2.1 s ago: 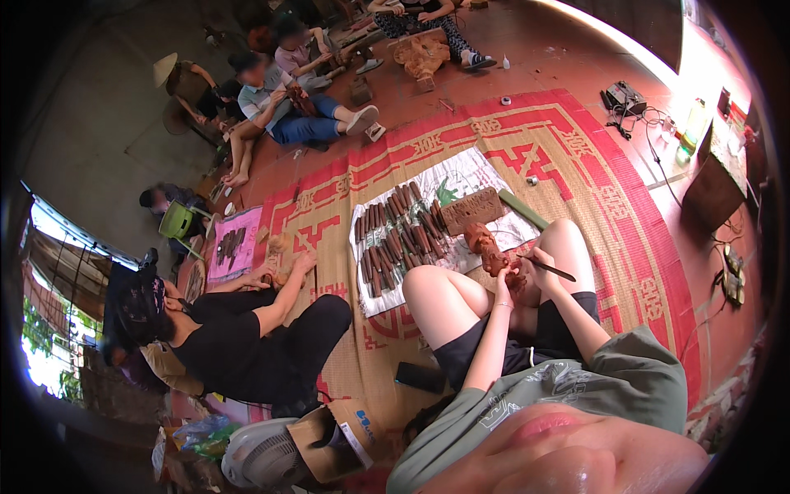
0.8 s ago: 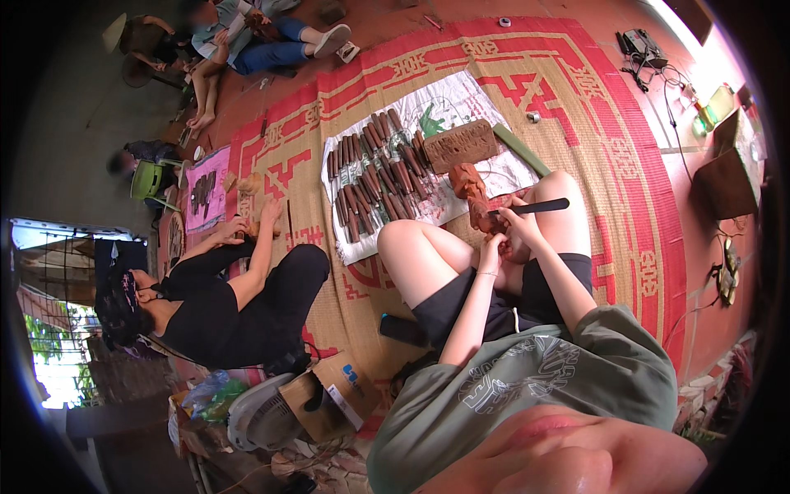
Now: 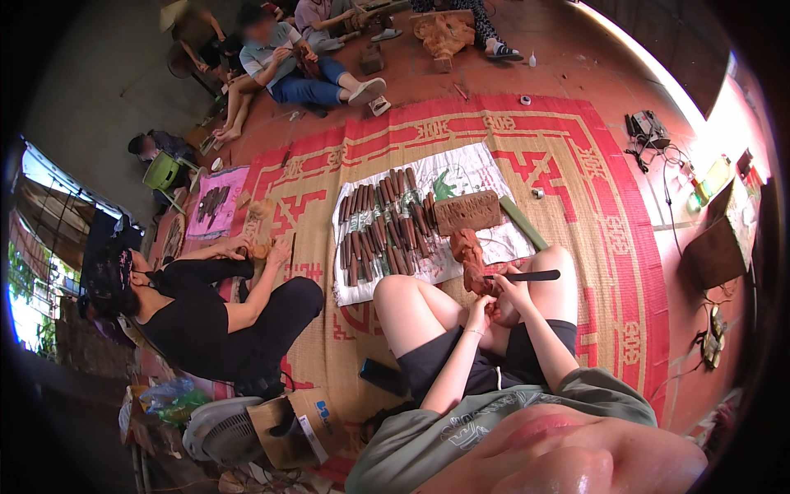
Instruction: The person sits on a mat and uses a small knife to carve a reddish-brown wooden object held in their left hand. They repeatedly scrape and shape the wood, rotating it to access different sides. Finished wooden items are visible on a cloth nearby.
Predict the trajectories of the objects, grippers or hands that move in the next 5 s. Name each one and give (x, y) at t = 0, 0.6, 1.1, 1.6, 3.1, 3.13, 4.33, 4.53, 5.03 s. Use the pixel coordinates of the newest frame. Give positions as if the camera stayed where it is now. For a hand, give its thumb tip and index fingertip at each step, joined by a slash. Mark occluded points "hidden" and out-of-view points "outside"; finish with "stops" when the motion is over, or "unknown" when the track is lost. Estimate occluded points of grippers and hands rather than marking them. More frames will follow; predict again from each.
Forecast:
dark-handled carving knife: (528, 277) (529, 274) (532, 273) (533, 272) (536, 268) (534, 269) (526, 264) (524, 265) (524, 254)
right hand: (497, 275)/(499, 278) (498, 279)/(501, 280) (503, 276)/(504, 278) (500, 277)/(503, 279) (503, 273)/(504, 278) (502, 275)/(503, 279) (494, 269)/(495, 272) (492, 274)/(492, 275) (495, 258)/(498, 260)

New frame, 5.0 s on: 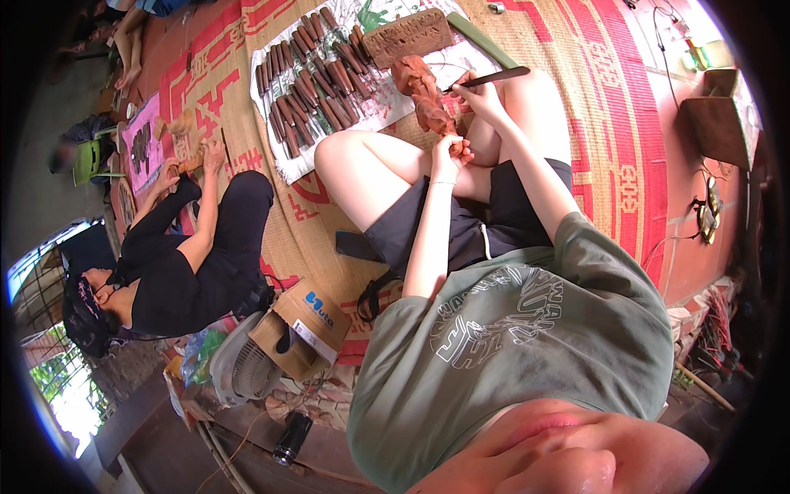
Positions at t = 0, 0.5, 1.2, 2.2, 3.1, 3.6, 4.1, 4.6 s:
dark-handled carving knife: (490, 78) (449, 52) (444, 46) (457, 43) (511, 91) (508, 108) (505, 129) (506, 134)
left hand: (455, 137)/(456, 142) (465, 142)/(464, 143) (464, 144)/(465, 147) (463, 144)/(464, 147) (468, 136)/(465, 137) (469, 136)/(445, 130) (469, 134)/(443, 130) (462, 129)/(434, 127)
right hand: (453, 86)/(458, 88) (440, 82)/(441, 75) (437, 69)/(439, 67) (439, 71)/(438, 69) (473, 97)/(477, 94) (470, 110)/(477, 108) (470, 126)/(476, 122) (470, 128)/(477, 125)

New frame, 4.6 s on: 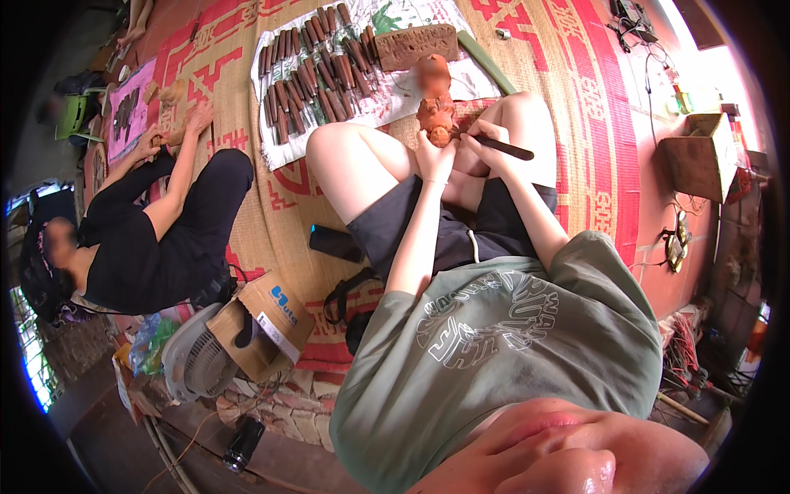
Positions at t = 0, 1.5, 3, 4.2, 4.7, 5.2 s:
dark-handled carving knife: (497, 146) (491, 135) (496, 132) (465, 94) (481, 97) (487, 89)
right hand: (464, 136)/(471, 134) (458, 127)/(463, 124) (463, 125)/(470, 129) (450, 118)/(454, 113) (455, 116)/(459, 115) (457, 114)/(464, 119)

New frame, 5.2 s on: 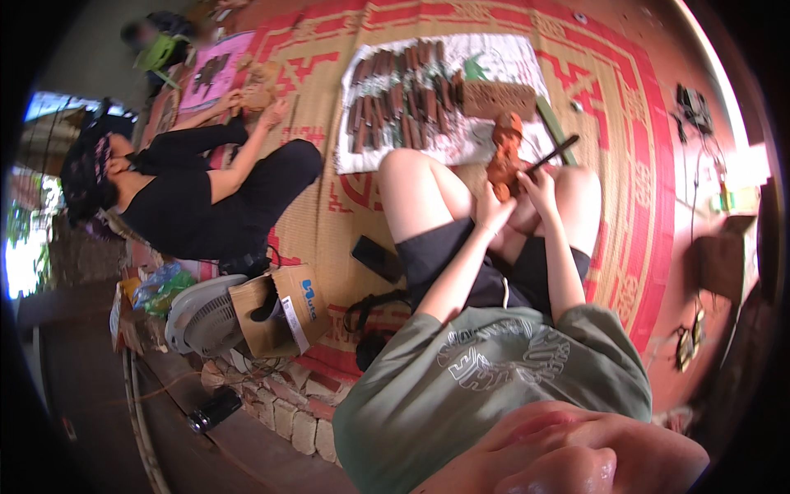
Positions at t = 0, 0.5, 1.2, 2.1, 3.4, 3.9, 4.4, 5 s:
right hand: (520, 173)/(525, 179) (522, 169)/(524, 172) (517, 167)/(519, 166) (521, 162)/(521, 161) (532, 153)/(531, 156) (532, 157)/(530, 159) (535, 157)/(534, 162) (528, 160)/(529, 162)

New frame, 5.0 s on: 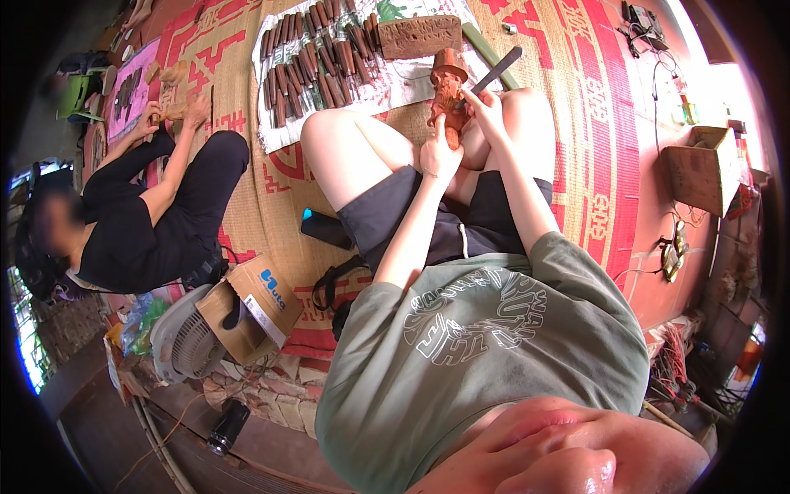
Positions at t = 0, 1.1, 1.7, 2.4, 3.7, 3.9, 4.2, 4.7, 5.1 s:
dark-handled carving knife: (492, 74) (491, 131) (503, 129) (509, 128) (480, 78) (478, 77) (481, 71) (478, 72) (475, 74)
right hand: (464, 91)/(465, 93) (453, 120)/(463, 119) (463, 120)/(469, 121) (469, 110)/(474, 108) (451, 96)/(456, 96) stops

